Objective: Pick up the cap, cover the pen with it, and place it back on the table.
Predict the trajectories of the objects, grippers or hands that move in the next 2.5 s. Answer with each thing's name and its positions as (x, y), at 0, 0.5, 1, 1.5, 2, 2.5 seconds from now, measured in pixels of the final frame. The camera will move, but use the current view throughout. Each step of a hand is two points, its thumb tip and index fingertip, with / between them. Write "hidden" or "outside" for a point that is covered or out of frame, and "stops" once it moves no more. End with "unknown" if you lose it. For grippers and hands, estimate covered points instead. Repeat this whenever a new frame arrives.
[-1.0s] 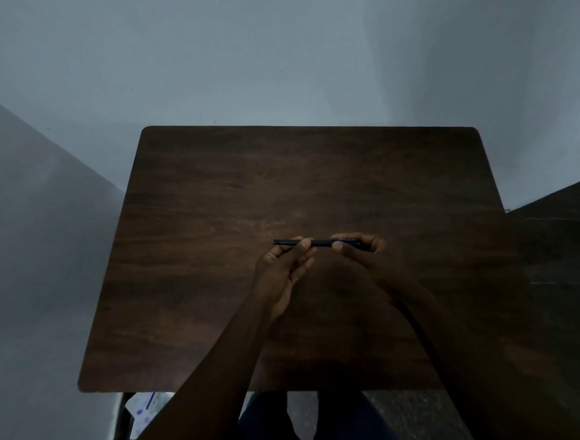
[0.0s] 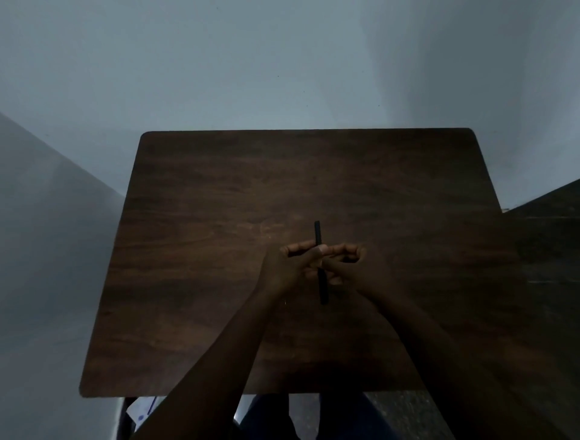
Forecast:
black capped pen: (321, 262) (327, 271) (324, 273) (326, 275) stops
thin blue pen refill: hidden (283, 273) (296, 273) stops
left hand: (322, 247)/(318, 243) (283, 272)/(277, 278) (300, 275)/(293, 280) (304, 272)/(300, 279) (302, 267)/(298, 279) (290, 259)/(285, 269)
right hand: (321, 259)/(323, 253) (322, 269)/(330, 266) (319, 271)/(328, 269) (317, 272)/(330, 270) (319, 269)/(333, 270) (329, 263)/(335, 270)

